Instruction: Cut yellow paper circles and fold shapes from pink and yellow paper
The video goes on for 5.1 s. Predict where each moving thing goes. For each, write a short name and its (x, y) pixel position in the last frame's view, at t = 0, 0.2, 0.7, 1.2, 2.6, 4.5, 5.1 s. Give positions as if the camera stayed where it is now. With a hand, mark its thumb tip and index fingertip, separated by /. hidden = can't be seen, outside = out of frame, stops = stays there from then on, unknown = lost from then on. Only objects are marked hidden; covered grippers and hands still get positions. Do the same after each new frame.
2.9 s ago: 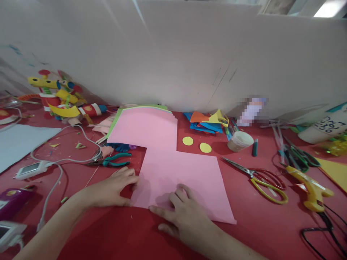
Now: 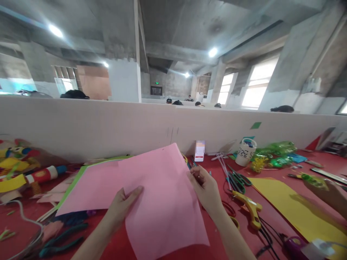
pink paper sheet: (162, 199) (157, 205) (157, 213) (151, 202) (129, 180) hidden (112, 173)
yellow-handled scissors: (230, 215) (230, 215) (230, 215) (230, 215) (213, 212) (169, 208) (169, 207)
left hand: (146, 186)/(145, 189) (146, 191)/(142, 195) (149, 196)/(146, 203) (138, 182)/(136, 187) (111, 171)/(113, 170) unknown
right hand: (189, 173)/(189, 176) (193, 170)/(188, 171) (187, 176)/(196, 158) (190, 173)/(180, 176) (218, 214)/(220, 210) (164, 205)/(165, 226) (164, 204)/(165, 225)

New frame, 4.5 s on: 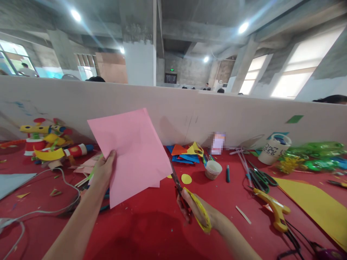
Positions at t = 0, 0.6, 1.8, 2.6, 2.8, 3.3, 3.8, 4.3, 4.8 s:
pink paper sheet: hidden (131, 154) (130, 153) (136, 155) (135, 155) (135, 155) (134, 155) (136, 156) (139, 157)
right hand: (181, 189)/(180, 208) (182, 188)/(181, 207) (180, 187)/(187, 206) (183, 188)/(185, 212) (183, 188)/(184, 211) (183, 188)/(186, 202) (183, 189)/(188, 202) (183, 189)/(185, 208) (184, 188)/(187, 205)

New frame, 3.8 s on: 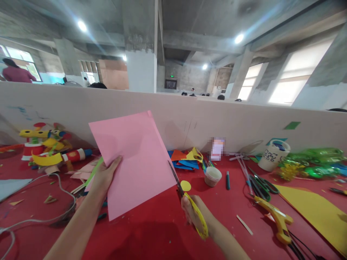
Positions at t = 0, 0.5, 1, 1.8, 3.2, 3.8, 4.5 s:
pink paper sheet: (133, 161) (135, 162) (138, 163) (138, 163) (143, 164) (143, 164) (148, 165)
yellow-handled scissors: (186, 195) (186, 196) (187, 195) (188, 194) (190, 193) (190, 192) (194, 192)
left hand: (124, 157)/(123, 157) (126, 157)/(125, 157) (128, 158)/(127, 158) (128, 157)/(126, 157) (132, 159)/(130, 159) (132, 159)/(130, 158) (135, 160)/(134, 160)
right hand: (182, 197)/(187, 210) (182, 196)/(184, 217) (183, 196)/(186, 214) (182, 195)/(186, 210) (186, 195)/(188, 207) (186, 194)/(187, 207) (191, 192)/(188, 213)

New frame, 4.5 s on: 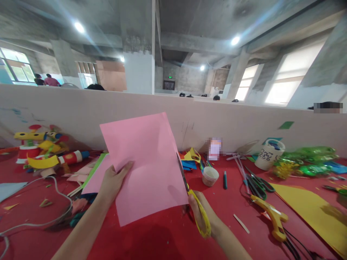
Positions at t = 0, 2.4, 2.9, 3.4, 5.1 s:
pink paper sheet: (145, 166) (149, 170) (151, 172) (152, 174) (156, 176)
yellow-handled scissors: (191, 192) (194, 190) (194, 190) (195, 189) (197, 189)
left hand: (133, 161)/(131, 162) (136, 163)/(135, 164) (138, 164)/(136, 165) (139, 164)/(137, 165) (143, 167)/(141, 168)
right hand: (188, 193)/(186, 213) (189, 189)/(189, 207) (191, 189)/(195, 204) (193, 189)/(194, 204) (194, 187)/(193, 202)

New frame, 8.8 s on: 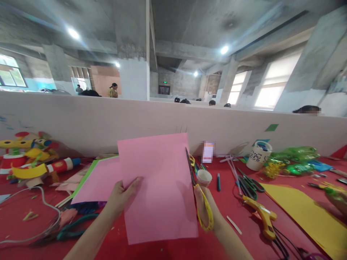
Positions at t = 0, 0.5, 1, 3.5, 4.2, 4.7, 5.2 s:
pink paper sheet: (158, 186) (162, 190) (162, 190) (165, 194) (134, 186) (119, 190) (119, 198)
yellow-handled scissors: (196, 187) (197, 186) (199, 185) (203, 183) (202, 185) (232, 209) (223, 215)
left hand: (144, 178)/(143, 183) (147, 180)/(143, 190) (149, 180)/(143, 190) (153, 185)/(149, 194) (125, 174)/(121, 178) (100, 173)/(92, 166) (152, 188)/(154, 188)

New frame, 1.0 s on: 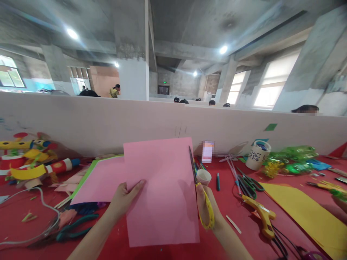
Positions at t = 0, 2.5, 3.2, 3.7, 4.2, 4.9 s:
pink paper sheet: (162, 190) (164, 194) (134, 186) (118, 191) (119, 198) (119, 198)
yellow-handled scissors: (198, 185) (202, 183) (201, 185) (231, 209) (222, 214) (222, 214)
left hand: (148, 180)/(142, 190) (153, 185)/(149, 194) (124, 174)/(121, 178) (100, 174)/(92, 167) (152, 188)/(154, 188) (157, 199)/(161, 195)
right hand: (195, 183)/(196, 201) (201, 182)/(201, 199) (194, 189)/(201, 202) (235, 218)/(241, 220) (200, 191)/(197, 190) (190, 191)/(184, 191)

